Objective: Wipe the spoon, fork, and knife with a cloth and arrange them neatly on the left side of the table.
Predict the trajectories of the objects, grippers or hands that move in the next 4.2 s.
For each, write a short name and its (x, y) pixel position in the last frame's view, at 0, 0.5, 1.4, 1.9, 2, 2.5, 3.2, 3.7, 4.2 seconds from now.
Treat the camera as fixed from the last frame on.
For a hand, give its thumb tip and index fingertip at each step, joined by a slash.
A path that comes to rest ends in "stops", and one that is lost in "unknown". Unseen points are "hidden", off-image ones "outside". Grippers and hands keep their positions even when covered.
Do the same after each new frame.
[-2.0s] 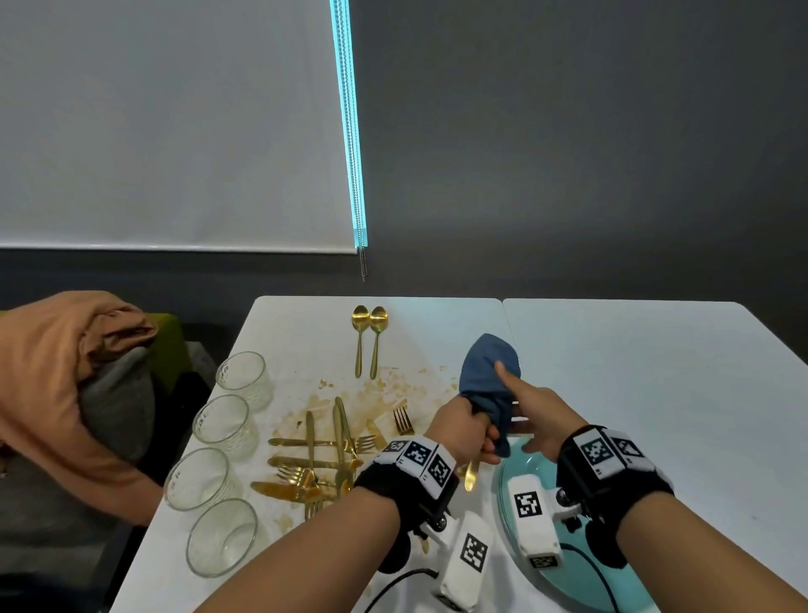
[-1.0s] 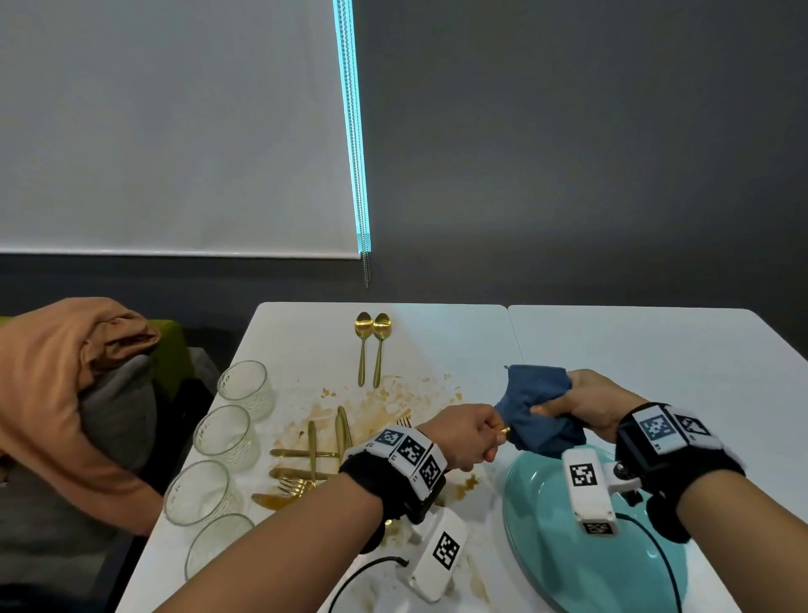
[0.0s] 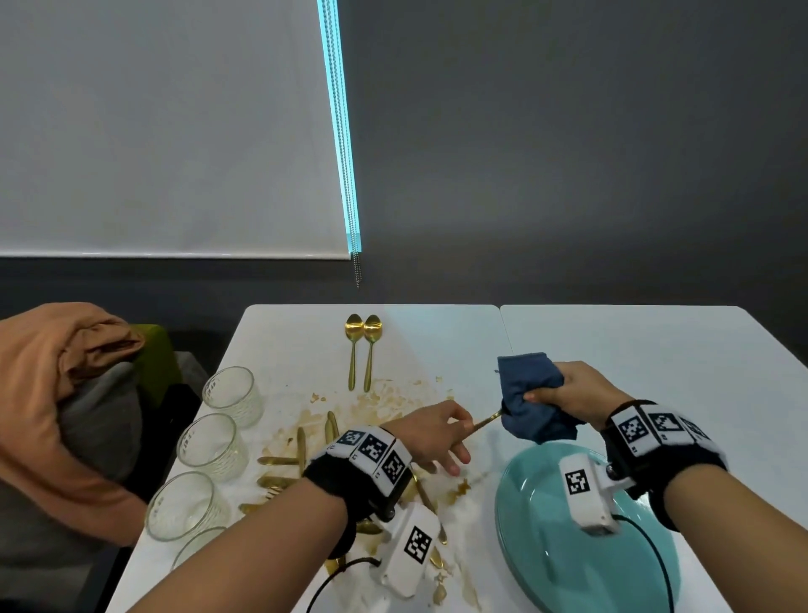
blue cloth: (532, 397) (495, 384) (477, 422) (456, 410) (451, 404) (472, 370) (464, 353) (477, 378) (535, 443)
gold spoon: (502, 412) (502, 384) (462, 372) (443, 361) (438, 355) (359, 312) (344, 345) stops
gold fork: (420, 490) (420, 490) (420, 490) (420, 490) (420, 490) (420, 490) (420, 490) (420, 490) (403, 459)
left hand: (470, 418)/(471, 426) (468, 424)/(480, 431) (448, 371)/(451, 377) (435, 362)/(443, 364) (433, 360)/(438, 359) (362, 321)/(363, 325) (347, 354)/(337, 364) (370, 378)/(367, 390) (428, 482)/(414, 470)
right hand: (525, 398)/(532, 393) (492, 375)/(488, 385) (462, 424)/(475, 420) (439, 409)/(453, 403) (436, 402)/(447, 395) (461, 369)/(475, 367) (452, 352)/(468, 349) (471, 368)/(473, 375) (535, 417)/(530, 430)

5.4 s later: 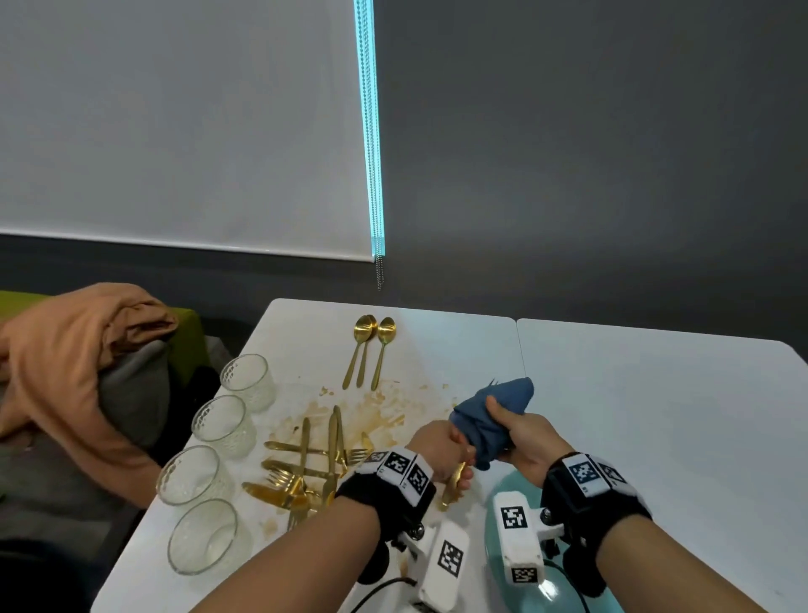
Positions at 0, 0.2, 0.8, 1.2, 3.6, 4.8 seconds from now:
blue cloth: (489, 418) (482, 417) (532, 385) (487, 400) (479, 359) (472, 468)
gold fork: (468, 445) (460, 450) (443, 419) (476, 407) (386, 338) (375, 352)
left hand: (464, 450)/(467, 451) (453, 450)/(450, 449) (419, 428)/(428, 432) (463, 417)/(471, 422) (386, 352)/(378, 356) (327, 448)/(331, 454)
right hand: (484, 400)/(480, 419) (466, 409)/(478, 415) (521, 376)/(535, 383) (478, 384)/(473, 399) (463, 354)/(475, 361) (467, 454)/(469, 456)

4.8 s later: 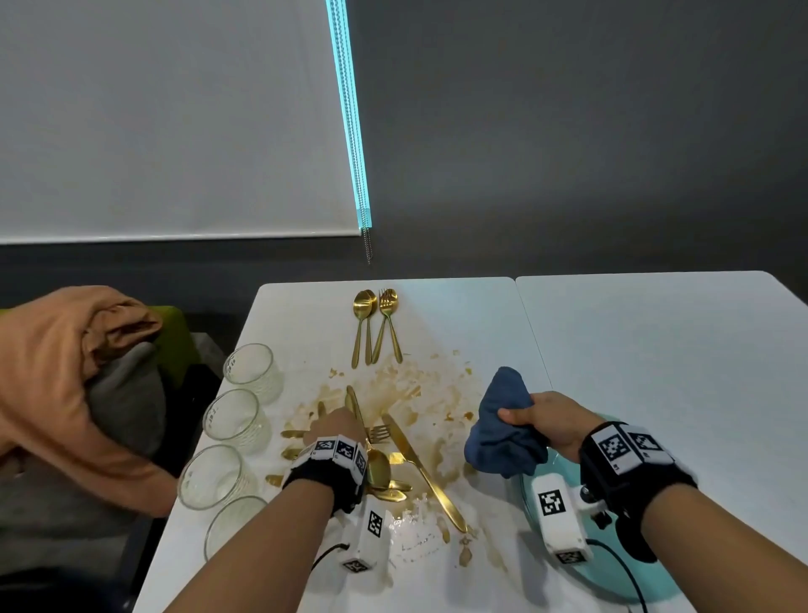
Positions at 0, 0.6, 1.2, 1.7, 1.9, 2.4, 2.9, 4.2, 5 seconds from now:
blue cloth: (504, 427) (510, 420) (508, 415) (502, 388) (503, 389) (525, 381) (510, 371) (498, 365) (487, 340)
gold spoon: (372, 458) (393, 423) (434, 381) (486, 430) (485, 436) (497, 395) (500, 368) (499, 320) (387, 304)
left hand: (350, 429)/(353, 434) (362, 417)/(364, 418) (411, 409)/(408, 410) (481, 413)/(477, 418) (484, 417)/(477, 423) (473, 403)/(481, 410) (484, 366)/(481, 370) (463, 319)/(456, 319) (390, 318)/(378, 322)
right hand: (498, 415)/(499, 416) (501, 407)/(504, 409) (509, 388)/(507, 403) (485, 390)/(493, 399) (490, 393)/(498, 391) (523, 392)/(524, 377) (503, 351)/(496, 366) (488, 356)/(498, 361) (474, 338)/(485, 342)

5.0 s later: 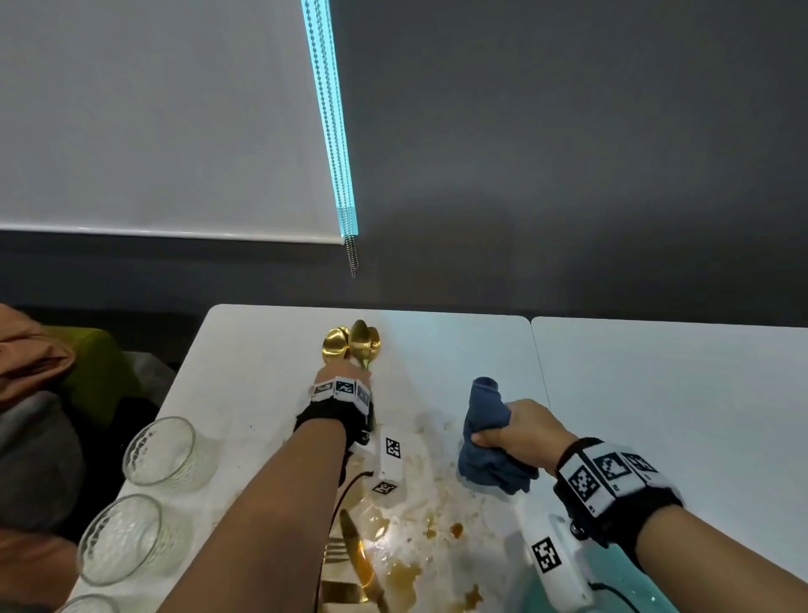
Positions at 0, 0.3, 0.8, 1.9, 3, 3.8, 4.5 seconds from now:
blue cloth: (490, 439) (508, 440) (494, 509) outside (506, 596) (455, 546) (537, 504)
left hand: (366, 373)/(351, 372) (368, 371)/(350, 381) (361, 476)/(354, 483) (303, 557)/(316, 548) (334, 563)/(337, 549) (411, 563)/(412, 558) (389, 531)/(397, 555)
right hand: (472, 434)/(487, 440) (491, 436)/(506, 442) (490, 479)/(485, 489) (516, 596)/(525, 592) (489, 578)/(497, 575) (444, 529)/(441, 539) (548, 475)/(538, 479)

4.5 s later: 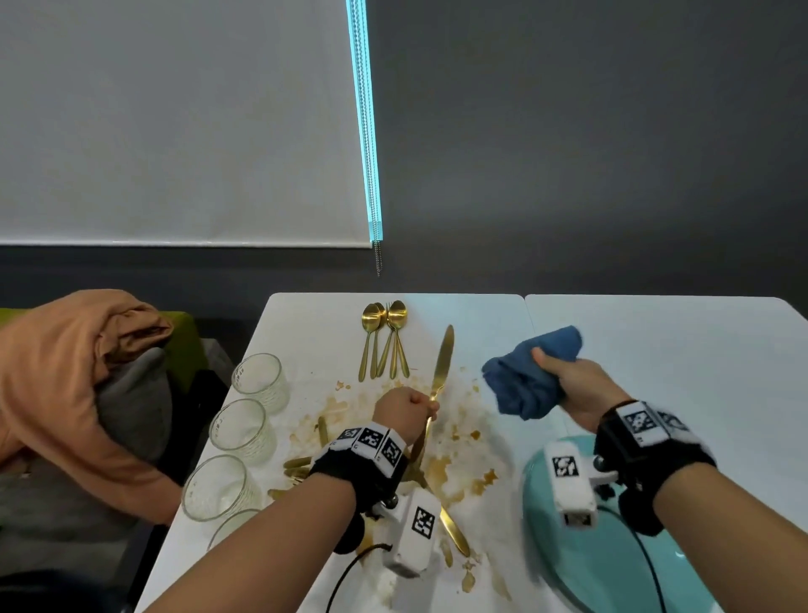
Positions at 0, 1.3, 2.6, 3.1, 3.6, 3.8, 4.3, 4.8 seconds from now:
blue cloth: (529, 375) (513, 348) (486, 369) (462, 347) (467, 336) (471, 338) (484, 344) (482, 366)
gold knife: (434, 394) (506, 354) (470, 322) (439, 316) (349, 325) (344, 332) (354, 334) (352, 339)
left hand: (430, 401)/(436, 414) (470, 389)/(472, 397) (471, 335)/(470, 338) (437, 318)/(429, 337) (355, 332)/(339, 339) (351, 346)/(338, 349) (357, 341)/(344, 343) (366, 353)/(354, 354)
right hand: (534, 350)/(529, 364) (506, 326)/(510, 346) (470, 372)/(472, 370) (449, 350)/(454, 352) (452, 329)/(463, 331) (457, 334)/(467, 335) (472, 339)/(481, 344) (468, 353)/(476, 361)

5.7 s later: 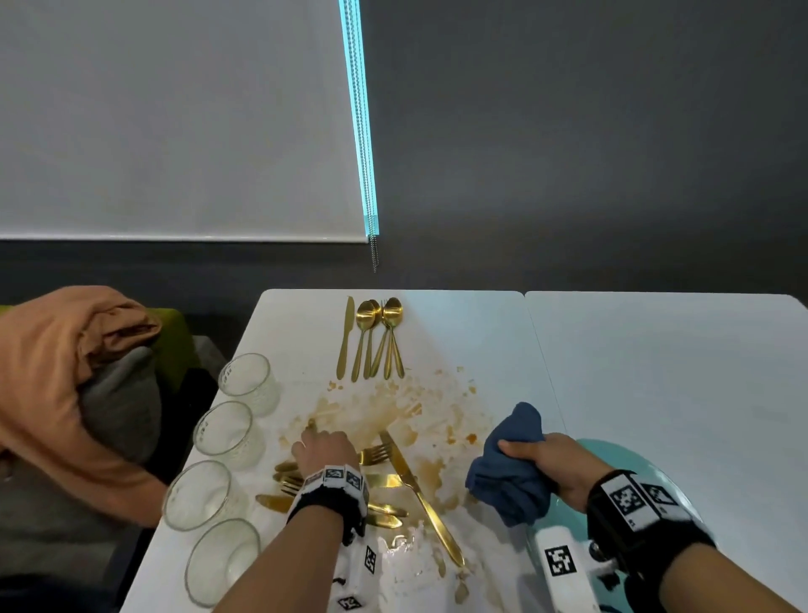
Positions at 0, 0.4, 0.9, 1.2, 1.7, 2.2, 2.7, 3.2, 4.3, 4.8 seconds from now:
blue cloth: (509, 468) (499, 454) (509, 399) (532, 370) (531, 393) (550, 337) (510, 366) (462, 361) (467, 345) (473, 363)
gold fork: (338, 460) (389, 419) (485, 411) (496, 399) (515, 390) (543, 346) (515, 344) (452, 324) (377, 325) (379, 330)
left hand: (337, 449)/(340, 447) (399, 416)/(400, 418) (475, 416)/(476, 429) (495, 404)/(487, 406) (496, 388)/(500, 390) (500, 391)/(508, 406) (491, 378)/(494, 392) (447, 327)/(453, 328) (379, 331)/(375, 337) (391, 359)/(382, 355)
right hand: (496, 443)/(502, 452) (495, 425)/(494, 441) (494, 392)/(505, 397) (522, 368)/(533, 364) (525, 365)/(509, 376) (551, 313)/(550, 325) (496, 353)/(501, 360) (446, 362)/(451, 359) (449, 341)/(465, 345) (456, 350)/(472, 359)

